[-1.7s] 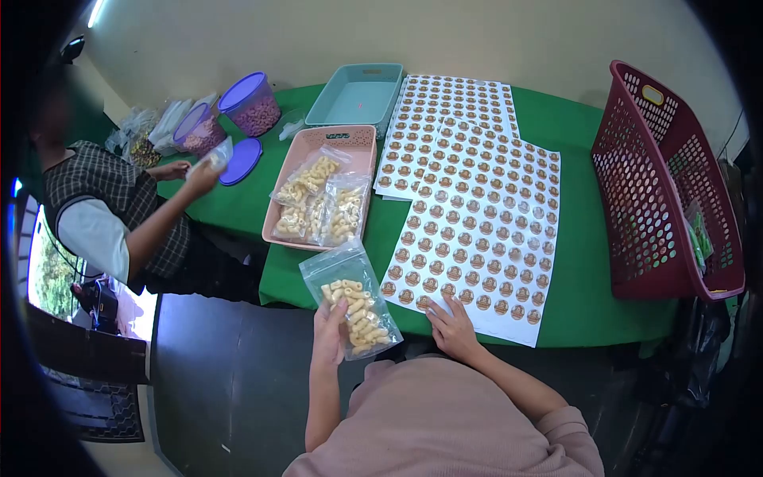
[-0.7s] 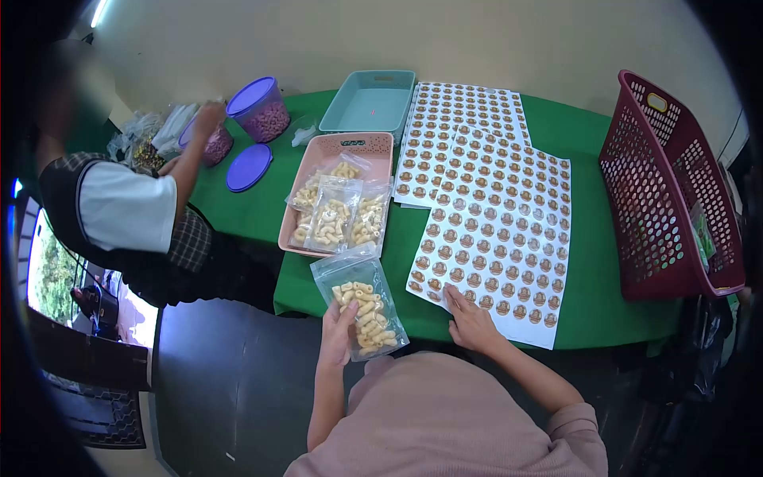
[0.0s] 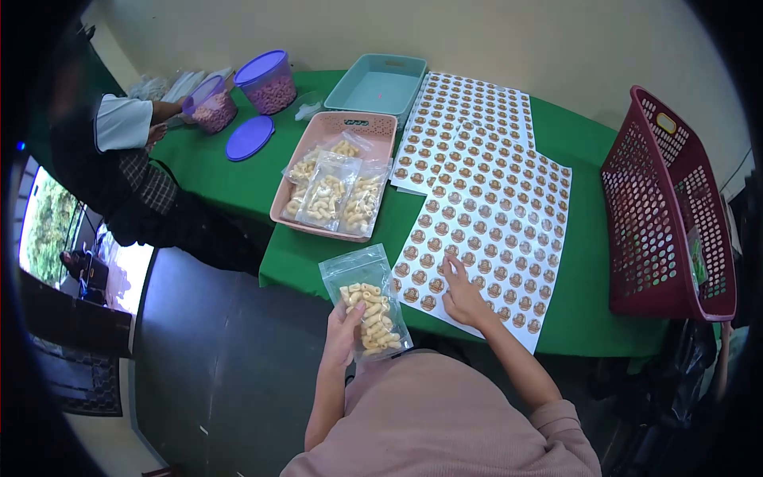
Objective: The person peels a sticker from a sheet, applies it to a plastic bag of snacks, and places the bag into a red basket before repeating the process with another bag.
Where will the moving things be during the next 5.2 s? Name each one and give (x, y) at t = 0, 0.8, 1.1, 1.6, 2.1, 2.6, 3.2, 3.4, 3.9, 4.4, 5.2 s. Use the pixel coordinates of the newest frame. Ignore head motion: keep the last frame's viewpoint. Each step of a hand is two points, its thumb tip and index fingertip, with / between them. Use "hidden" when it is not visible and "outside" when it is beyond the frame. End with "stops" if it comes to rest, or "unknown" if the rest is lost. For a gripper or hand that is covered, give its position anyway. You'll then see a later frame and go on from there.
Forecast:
clear zip bag of yellow snacks: (367, 305) (359, 257) (359, 243) (348, 234) (340, 226) (343, 216) (346, 217) (346, 214) (348, 215) (347, 214) (339, 213)
round brown logo sticker: (428, 303) (428, 303) (428, 303) (430, 300) (449, 298) (450, 270) (340, 224) (343, 223) (345, 225) (344, 226) (333, 240)
left hand: (361, 303)/(364, 291) (356, 253)/(362, 244) (356, 238)/(363, 232) (344, 227)/(351, 219) (335, 218)/(343, 215) (333, 206)/(345, 206) (331, 207)/(348, 205) (332, 204)/(348, 203) (335, 207)/(350, 203) (334, 207)/(351, 204) (319, 216)/(338, 206)
right hand: (450, 294)/(447, 258) (443, 330)/(438, 313) (429, 328)/(428, 308) (425, 309)/(427, 301) (431, 297)/(446, 293) (443, 264)/(449, 267) (338, 224)/(337, 214) (338, 224)/(337, 215) (338, 224)/(338, 221) (336, 229)/(335, 220) (326, 234)/(382, 205)

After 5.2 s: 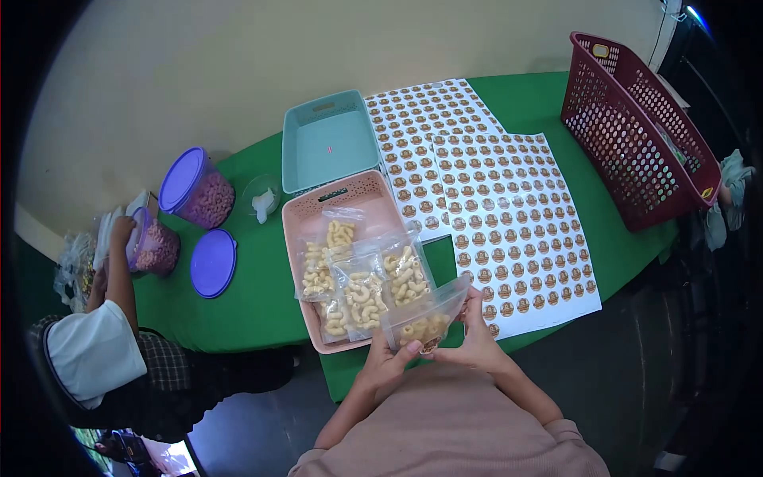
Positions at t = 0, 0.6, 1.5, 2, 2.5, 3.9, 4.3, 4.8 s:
clear zip bag of yellow snacks: (426, 322) (437, 322) (443, 313) (467, 329) (591, 365) (711, 311) (742, 257) hidden
round brown logo sticker: (429, 347) (439, 343) (448, 332) (470, 347) (586, 377) (707, 319) (740, 268) hidden
left hand: (417, 341)/(416, 314) (420, 325)/(426, 309) (426, 312)/(416, 294) (454, 332)/(460, 318) (582, 359)/(582, 348) (711, 305)/(710, 302) (744, 254)/(741, 248) unknown
right hand: (428, 350)/(458, 286) (430, 334)/(446, 288) (446, 352)/(450, 296) (464, 363)/(468, 320) (595, 373)/(595, 352) (710, 319)/(713, 306) (737, 273)/(736, 252) unknown

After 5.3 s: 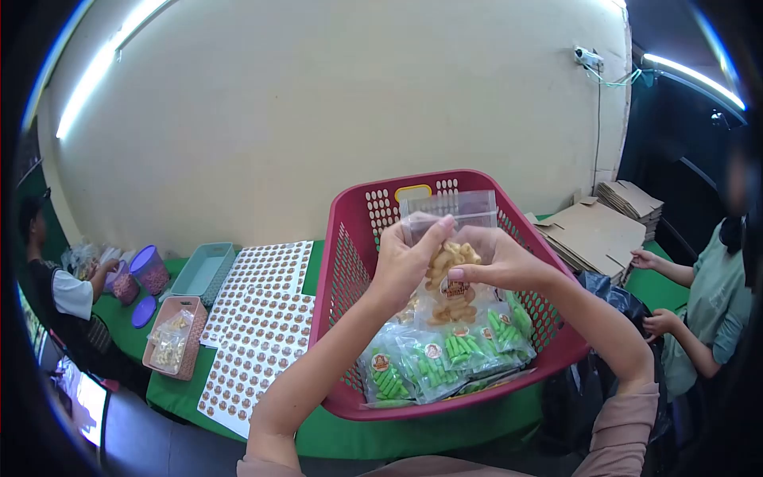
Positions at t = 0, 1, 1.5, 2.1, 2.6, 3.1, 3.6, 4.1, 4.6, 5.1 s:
clear zip bag of yellow snacks: (451, 262) (455, 284) (460, 266) (461, 259) (463, 262) (465, 264) (465, 276) (469, 258) (460, 253) (451, 257)
round brown logo sticker: (454, 284) (455, 303) (465, 286) (466, 279) (467, 284) (471, 284) (471, 295) (470, 278) hidden hidden
left hand: (447, 219)/(451, 230) (448, 255)/(445, 260) (436, 247)/(437, 250) (423, 237)/(428, 241) (431, 242)/(433, 247) (436, 246)/(440, 250) (453, 259)/(451, 258) (440, 247)/(416, 228) (474, 270)/(432, 224) (447, 248)/(436, 227)
right hand: (451, 277)/(447, 259) (468, 257)/(470, 257) (475, 241)/(474, 244) (485, 227)/(480, 230) (484, 233)/(479, 236) (484, 236)/(479, 236) (478, 249)/(470, 253) (479, 236)/(473, 238) (479, 254)/(452, 232) (479, 256)/(448, 235)

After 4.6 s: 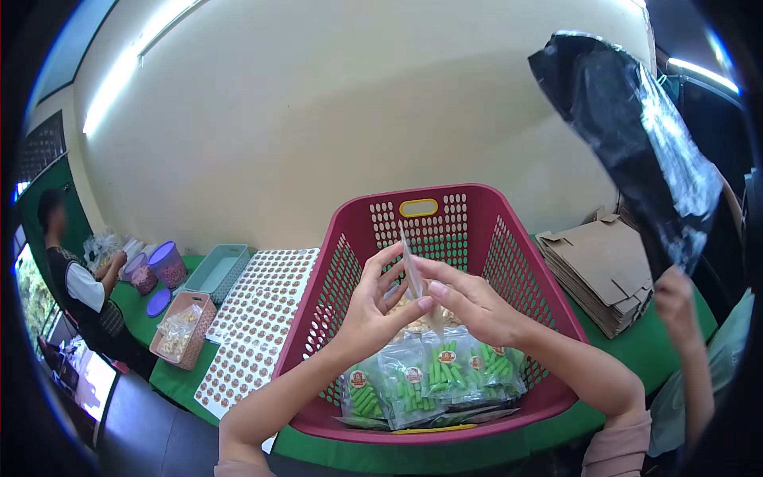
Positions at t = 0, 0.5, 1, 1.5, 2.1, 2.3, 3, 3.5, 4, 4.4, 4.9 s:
clear zip bag of yellow snacks: (420, 284) (410, 287) (415, 302) (424, 322) (423, 329) (423, 329) (397, 290) (418, 322) (417, 308) (412, 288) (420, 342)
round brown logo sticker: hidden hidden hidden hidden hidden hidden (413, 309) (419, 345) (419, 330) hidden hidden
left hand: (430, 305)/(399, 247) (406, 277)/(402, 252) (390, 264)/(402, 261) (409, 281)/(413, 281) (411, 284)/(415, 282) (410, 284)/(413, 282) (387, 270)/(403, 255) (409, 286)/(411, 287) (384, 267)/(406, 268) (423, 305)/(397, 244) (413, 285)/(417, 293)
right hand: (434, 289)/(417, 259) (434, 292)/(411, 263) (444, 271)/(449, 243) (438, 277)/(433, 277) (431, 285)/(429, 288) (431, 283)/(428, 288) (425, 302)/(412, 269) (433, 291)/(432, 294) (449, 262)/(427, 268) (425, 288)/(407, 267) (424, 298)/(427, 305)

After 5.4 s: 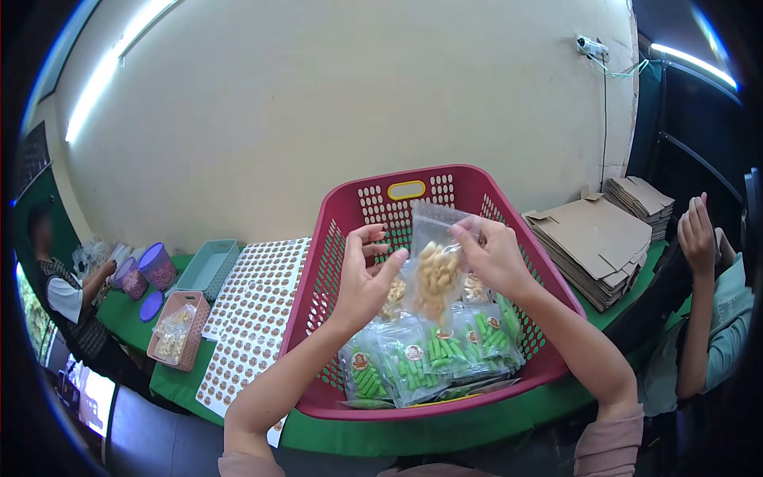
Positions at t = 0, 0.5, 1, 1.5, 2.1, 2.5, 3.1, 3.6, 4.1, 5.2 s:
clear zip bag of yellow snacks: (436, 262) (401, 257) (405, 249) (401, 204) (398, 281) (392, 292) (382, 296) (382, 296) hidden hidden
round brown logo sticker: hidden (420, 264) (417, 256) (405, 205) (398, 275) hidden hidden hidden hidden hidden
left hand: (402, 254)/(381, 228) (428, 283)/(408, 244) (414, 258)/(407, 238) (400, 201)/(391, 195) (398, 269)/(382, 263) (403, 274)/(379, 255) (381, 463)/(382, 394) (388, 466)/(371, 442) outside unknown
right hand: (457, 230)/(457, 233) (431, 253)/(422, 242) (427, 258)/(427, 244) (417, 204)/(421, 197) (427, 270)/(438, 257) (428, 276)/(433, 262) (419, 443)/(400, 387) (385, 429)/(377, 411) (384, 453)/(389, 438) (211, 423)/(209, 411)

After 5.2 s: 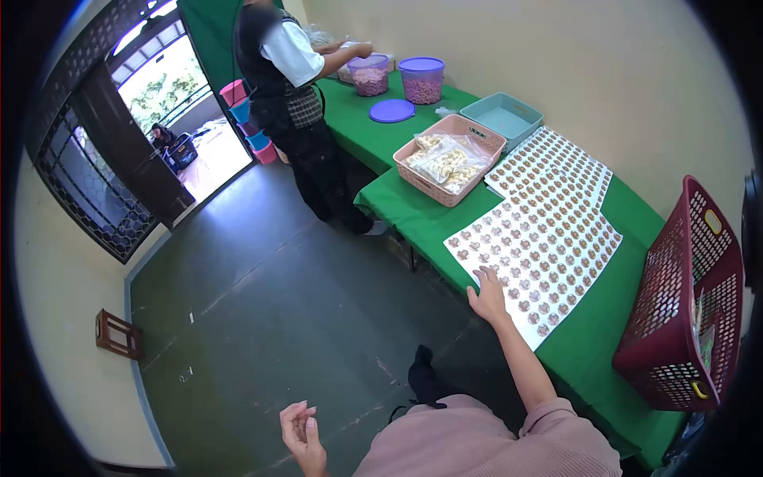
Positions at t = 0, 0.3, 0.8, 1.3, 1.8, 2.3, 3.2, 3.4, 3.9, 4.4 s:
clear zip bag of curly yellow snacks: (446, 161) (446, 161) (446, 161) (446, 161) (451, 166) (448, 158) (458, 178) (458, 176) (458, 175) (457, 185)
round brown logo sticker: (463, 254) (463, 254) (463, 254) (463, 254) (489, 230) (493, 208) (461, 164) (464, 163) (462, 157) (457, 163)
left hand: (308, 419)/(305, 408) (314, 327)/(310, 317) (377, 238)/(378, 229) (404, 163)/(409, 155) (452, 163)/(453, 142) (451, 154)/(455, 125) (438, 146)/(464, 157) (440, 142)/(464, 156) (441, 140)/(467, 154) (438, 151)/(463, 167)
right hand: (471, 289)/(476, 274) (463, 282)/(470, 261) (460, 282)/(468, 257) (450, 262)/(466, 247) (486, 223)/(493, 221) (485, 203)/(493, 197) (431, 162)/(460, 151) (439, 157)/(465, 150) (463, 152)/(467, 149) (449, 160)/(451, 150)

